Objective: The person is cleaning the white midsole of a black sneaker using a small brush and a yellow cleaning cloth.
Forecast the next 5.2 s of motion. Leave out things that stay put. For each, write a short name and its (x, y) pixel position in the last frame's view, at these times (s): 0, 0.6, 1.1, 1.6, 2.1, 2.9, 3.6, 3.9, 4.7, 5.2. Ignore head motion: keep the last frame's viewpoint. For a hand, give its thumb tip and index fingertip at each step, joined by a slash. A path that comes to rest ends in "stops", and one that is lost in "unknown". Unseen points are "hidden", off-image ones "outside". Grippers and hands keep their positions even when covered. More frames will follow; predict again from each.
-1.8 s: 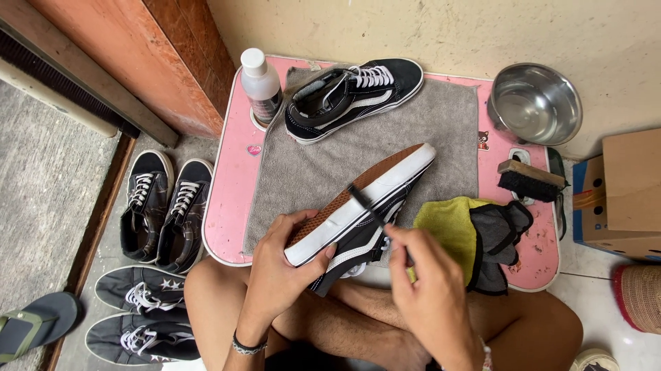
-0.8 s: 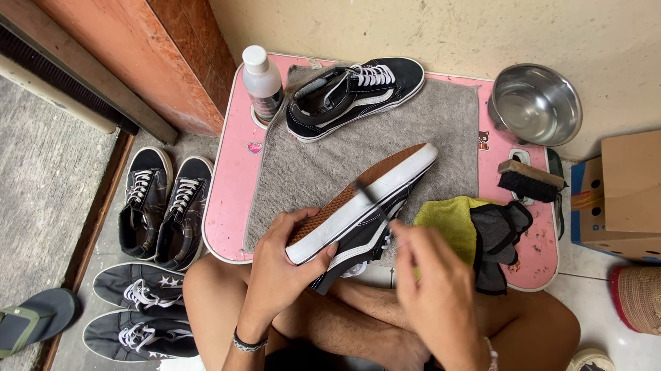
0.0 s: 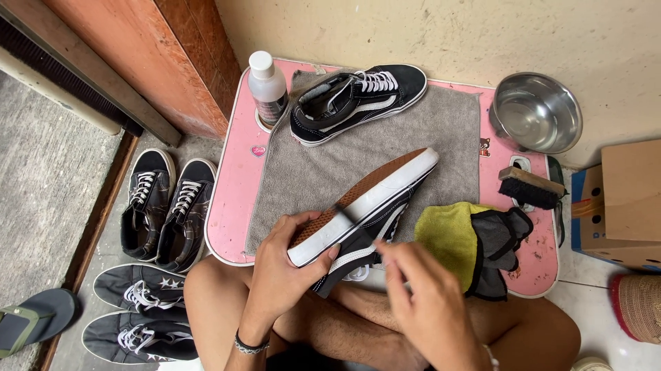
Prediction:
small black toothbrush-style brush: (370, 236) (348, 252) (386, 222) (366, 239) (415, 202) (437, 201) (435, 195) (437, 194) (450, 185) (434, 191)
right hand: (386, 263)/(377, 248) (373, 283)/(362, 261) (401, 249)/(397, 238) (385, 268)/(378, 251) (429, 234)/(429, 225) (445, 227)/(446, 217) (444, 217)/(446, 205) (446, 220)/(446, 204) (461, 206)/(458, 194) (446, 213)/(444, 200)

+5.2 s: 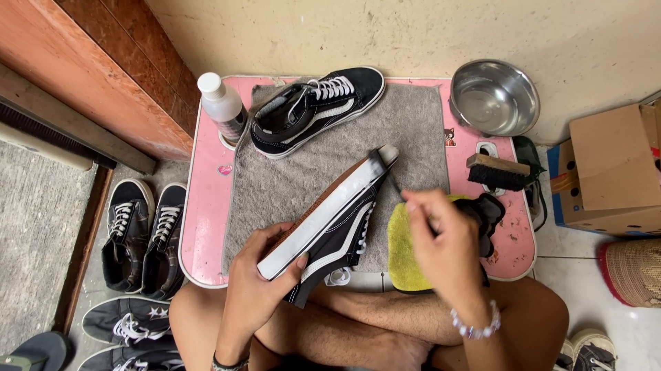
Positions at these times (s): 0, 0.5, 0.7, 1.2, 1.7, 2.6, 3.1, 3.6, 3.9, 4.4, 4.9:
small black toothbrush-style brush: (397, 189) (393, 194) (419, 173) (418, 175) (409, 179) (410, 166) stops
yellow and grey cleaning cloth: (434, 237) (434, 237) (434, 237) (434, 237) (434, 237) (435, 244) (539, 266) (377, 321) (416, 329) (281, 292) (310, 268)
right hand: (409, 210)/(405, 196) (406, 218)/(403, 203) (434, 193)/(428, 184) (431, 193)/(425, 184) (422, 203)/(417, 191) (419, 236)/(445, 221) (563, 215)/(547, 196) (394, 303)/(352, 279) (381, 278)/(387, 281) (302, 265)/(286, 242) (329, 226)/(319, 216)

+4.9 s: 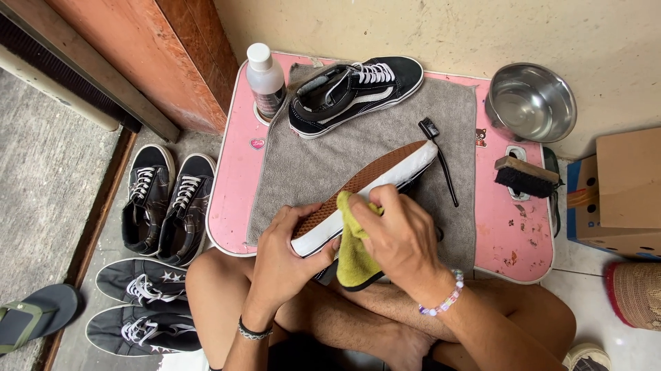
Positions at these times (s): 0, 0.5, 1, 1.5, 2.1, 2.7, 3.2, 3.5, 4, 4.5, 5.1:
yellow and grey cleaning cloth: (357, 242) (390, 215) (428, 194) (490, 222) (445, 257) (424, 244) (423, 258) (490, 266) (444, 190) (435, 192) (445, 205)
right hand: (360, 210)/(353, 198) (399, 180)/(393, 170) (444, 159)/(447, 144) (515, 191)/(527, 177) (451, 232)/(463, 225) (432, 225)/(469, 200) (434, 256)/(427, 230) (497, 212)/(478, 205) (443, 149)/(440, 149) (451, 164)/(447, 138) (462, 184)/(462, 155)

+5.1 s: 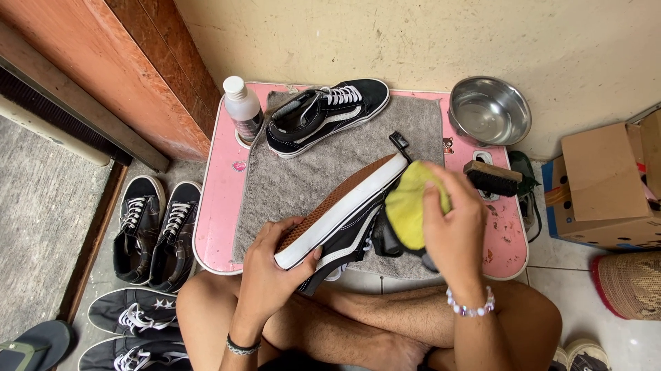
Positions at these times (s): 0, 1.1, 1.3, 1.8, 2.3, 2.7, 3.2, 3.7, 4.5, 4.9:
black sneaker with white midsole: (341, 221) (300, 293) (300, 294) (320, 290) (329, 282) (338, 282) (367, 269) (383, 259) (382, 227) (381, 225)
yellow and grey cleaning cloth: (413, 209) (403, 279) (389, 271) (390, 245) (382, 242) (411, 242) (436, 258) (435, 259) (394, 265) (388, 270)
left hand: (317, 256)/(300, 224) (254, 340)/(267, 312) (253, 343)/(263, 320) (279, 329)/(291, 301) (297, 323)/(299, 298) (307, 326)/(304, 291) (339, 310)/(328, 272) (359, 298)/(340, 258) (363, 271)/(338, 232) (368, 274)/(337, 231)
right hand: (427, 189)/(424, 162) (418, 245)/(413, 233) (389, 240)/(394, 225) (386, 224)/(389, 209) (377, 232)/(375, 214) (400, 231)/(397, 214) (429, 245)/(427, 225) (426, 249)/(424, 228) (387, 252)/(385, 236) (382, 257)/(379, 244)

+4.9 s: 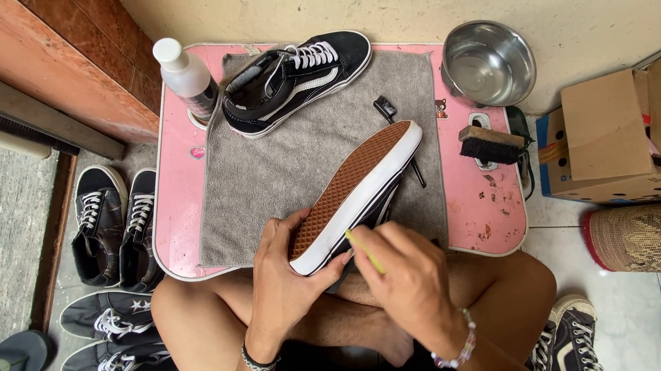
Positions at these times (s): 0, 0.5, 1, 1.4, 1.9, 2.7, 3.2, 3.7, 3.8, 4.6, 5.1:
yellow and grey cleaning cloth: (368, 254) (373, 243) (363, 251) (356, 259) (390, 223) (384, 257) (384, 241) (360, 226) (369, 222) (369, 229) (369, 233)
right hand: (361, 239)/(355, 226) (360, 237)/(357, 222) (353, 245)/(349, 229) (350, 244)/(344, 228) (382, 204)/(380, 193) (379, 240)/(363, 191) (368, 221)/(376, 204) (356, 207)/(358, 197) (360, 200)/(363, 192) (363, 203)/(368, 193) (359, 205)/(362, 199)

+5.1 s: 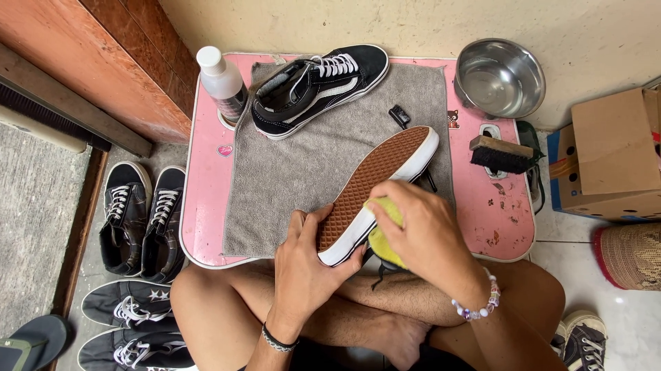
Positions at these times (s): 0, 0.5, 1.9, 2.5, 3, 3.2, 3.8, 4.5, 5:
black sneaker with white midsole: (377, 196) (377, 196) (376, 196) (377, 194) (376, 196) (374, 196) (378, 198) (372, 208) (397, 250)
yellow and grey cleaning cloth: (384, 232) (386, 231) (389, 225) (381, 232) (384, 228) (391, 224) (377, 262) (407, 286) (437, 305)
left hand: (362, 251)/(327, 209) (363, 252)/(328, 210) (361, 251)/(327, 209) (360, 252)/(326, 208) (361, 251)/(327, 210) (362, 252)/(327, 210) (360, 252)/(327, 210) (355, 256)/(331, 219) (365, 317)/(356, 255)
right hand: (376, 205)/(379, 199) (377, 201)/(381, 196) (378, 196)/(382, 194) (369, 204)/(375, 202) (374, 208)/(380, 198) (381, 201)/(386, 193) (361, 242)/(366, 228) (403, 243)/(403, 232) (412, 278)/(408, 244)

